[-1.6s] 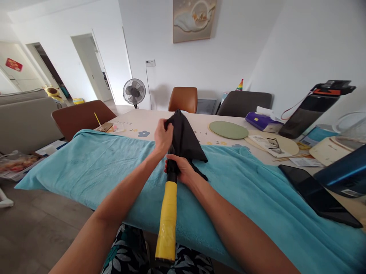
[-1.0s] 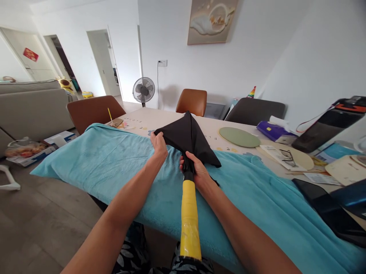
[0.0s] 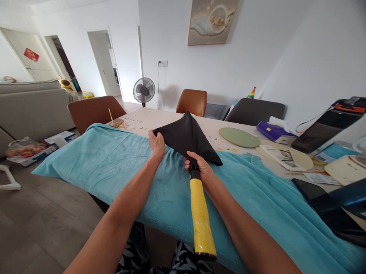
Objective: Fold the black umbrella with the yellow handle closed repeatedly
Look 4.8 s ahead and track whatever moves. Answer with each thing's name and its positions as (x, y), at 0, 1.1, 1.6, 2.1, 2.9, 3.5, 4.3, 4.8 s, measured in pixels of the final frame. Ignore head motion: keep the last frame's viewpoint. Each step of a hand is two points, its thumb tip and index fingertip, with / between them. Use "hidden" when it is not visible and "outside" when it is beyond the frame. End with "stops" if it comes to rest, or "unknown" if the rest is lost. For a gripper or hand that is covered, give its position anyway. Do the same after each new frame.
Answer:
left hand: (157, 133)/(158, 130) (173, 142)/(176, 141) (189, 142)/(191, 141) unknown
right hand: (187, 152)/(190, 155) (189, 153)/(194, 155) (191, 151)/(193, 152) (191, 150)/(192, 152) (180, 158)/(180, 159) (181, 157)/(182, 159) (179, 159)/(180, 162) unknown

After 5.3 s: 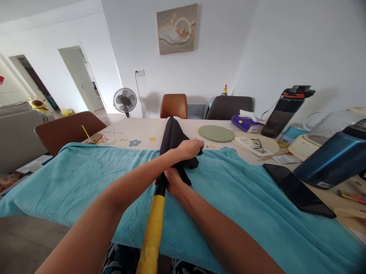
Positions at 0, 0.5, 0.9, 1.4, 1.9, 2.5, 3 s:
black umbrella with yellow handle: (166, 161) (164, 162) (165, 160) (164, 161) (165, 161) (167, 158) (167, 154)
left hand: (197, 148)/(201, 152) (139, 142)/(139, 138) (136, 151)/(135, 146) (132, 147)/(131, 144) (137, 143)/(140, 140) (161, 143)/(162, 142) unknown

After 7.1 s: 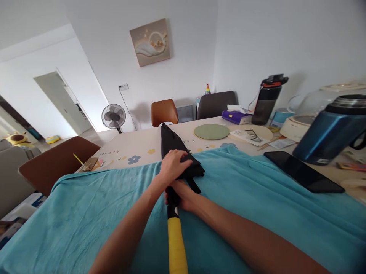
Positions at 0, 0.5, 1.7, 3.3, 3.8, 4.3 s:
left hand: (187, 159)/(185, 153) (167, 155)/(167, 141) (139, 171)/(142, 166) (164, 157)/(165, 150) unknown
right hand: (164, 181)/(165, 183) (164, 182)/(166, 183) (163, 177)/(167, 182) (169, 173)/(172, 176) (164, 180)/(162, 185) (166, 177)/(170, 179)

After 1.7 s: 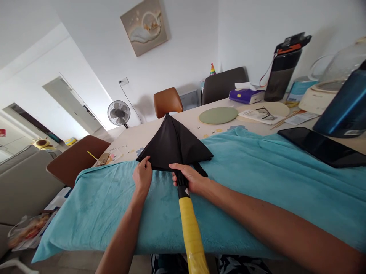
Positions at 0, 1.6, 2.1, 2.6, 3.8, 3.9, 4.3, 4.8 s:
left hand: (147, 162)/(149, 156) (169, 146)/(170, 139) unknown

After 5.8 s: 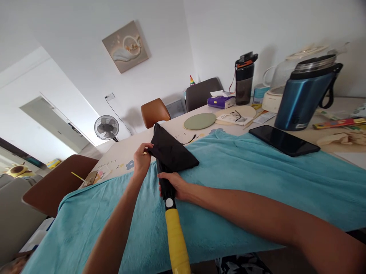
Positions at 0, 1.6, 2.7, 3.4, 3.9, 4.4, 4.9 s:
left hand: (148, 154)/(152, 147) (133, 167)/(133, 162) (153, 165)/(154, 161) (166, 191)/(161, 196) (156, 183)/(159, 184) (161, 165)/(164, 160) (156, 153)/(166, 154)

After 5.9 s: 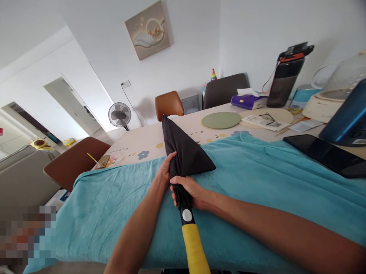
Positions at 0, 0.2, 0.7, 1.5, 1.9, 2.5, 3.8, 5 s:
left hand: (177, 153)/(184, 155) (177, 153)/(185, 156) (178, 152)/(185, 156) (187, 151)/(190, 148) (206, 156)/(214, 156) (165, 141)/(167, 140) (153, 164)/(154, 161) (153, 173)/(158, 171)
right hand: (171, 181)/(172, 185) (171, 180)/(172, 182) (173, 178)/(172, 184) (172, 177)/(172, 180) (174, 171)/(174, 179) (172, 177)/(174, 180) stops

